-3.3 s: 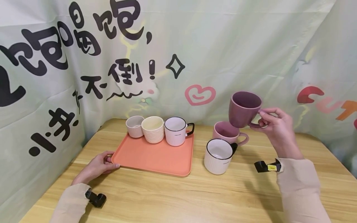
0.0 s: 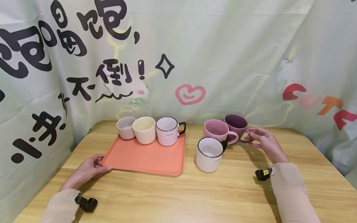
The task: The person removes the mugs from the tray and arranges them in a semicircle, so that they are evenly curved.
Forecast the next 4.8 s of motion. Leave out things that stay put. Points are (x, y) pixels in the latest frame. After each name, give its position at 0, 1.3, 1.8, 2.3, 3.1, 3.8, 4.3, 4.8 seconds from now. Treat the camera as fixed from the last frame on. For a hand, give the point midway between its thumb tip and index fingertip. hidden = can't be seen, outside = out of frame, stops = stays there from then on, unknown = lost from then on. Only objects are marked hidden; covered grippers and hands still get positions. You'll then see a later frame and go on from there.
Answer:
right hand: (250, 132) (228, 100) (212, 98) (195, 103) (182, 112) (180, 119) (177, 127) (177, 125)

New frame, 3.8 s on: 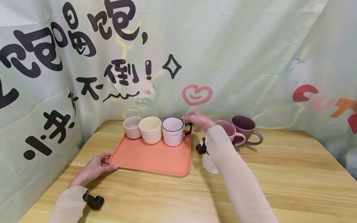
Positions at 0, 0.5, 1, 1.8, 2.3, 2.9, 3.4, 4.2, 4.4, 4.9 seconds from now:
white mug with black rim and handle: (173, 132) (171, 133) (173, 132) (174, 126) (179, 118) (191, 114) (203, 113) (221, 112) (226, 112) (239, 114)
right hand: (186, 119) (183, 127) (183, 125) (185, 118) (193, 112) (206, 110) (219, 110) (238, 111) (244, 112) (258, 114)

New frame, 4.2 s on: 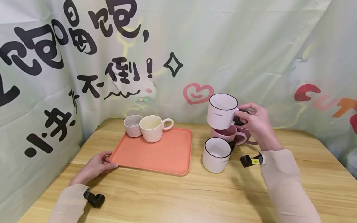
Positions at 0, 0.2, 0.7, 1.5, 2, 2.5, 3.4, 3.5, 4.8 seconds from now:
white mug with black rim and handle: (222, 111) (228, 112) (241, 113) (261, 118) (278, 118) (283, 122) (270, 135) stops
right hand: (240, 110) (246, 111) (260, 113) (282, 119) (299, 122) (301, 125) (285, 136) (284, 137) (280, 143)

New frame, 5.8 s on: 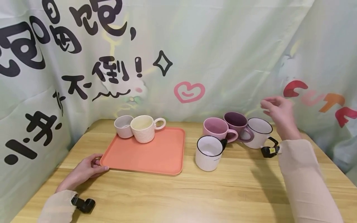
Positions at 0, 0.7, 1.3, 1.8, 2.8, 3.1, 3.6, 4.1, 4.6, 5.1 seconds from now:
cream textured mug with ring handle: (143, 129) (143, 129) (143, 129) (143, 129) (143, 129) (144, 128) (144, 128) (146, 130) (150, 120) (163, 110)
right hand: (264, 101) (203, 97) (180, 103) (169, 112) (161, 119) (161, 121) (156, 127) (159, 128) (165, 119) (178, 112)

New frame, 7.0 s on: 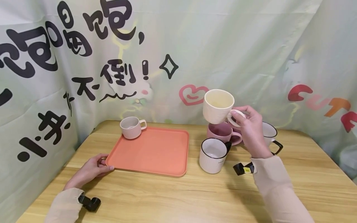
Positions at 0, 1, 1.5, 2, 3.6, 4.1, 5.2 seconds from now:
cream textured mug with ring handle: (218, 107) (240, 110) (255, 111) (271, 115) (300, 138) (293, 146) (289, 147)
right hand: (234, 111) (260, 115) (275, 118) (293, 122) (323, 146) (315, 153) (307, 152)

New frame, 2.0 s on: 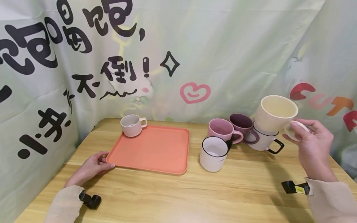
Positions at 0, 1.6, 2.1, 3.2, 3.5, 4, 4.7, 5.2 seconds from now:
cream textured mug with ring handle: (276, 114) (304, 137) (296, 145) (292, 146) stops
right hand: (295, 121) (325, 145) (316, 153) (309, 152) (318, 135) (291, 116) (246, 101) (223, 98)

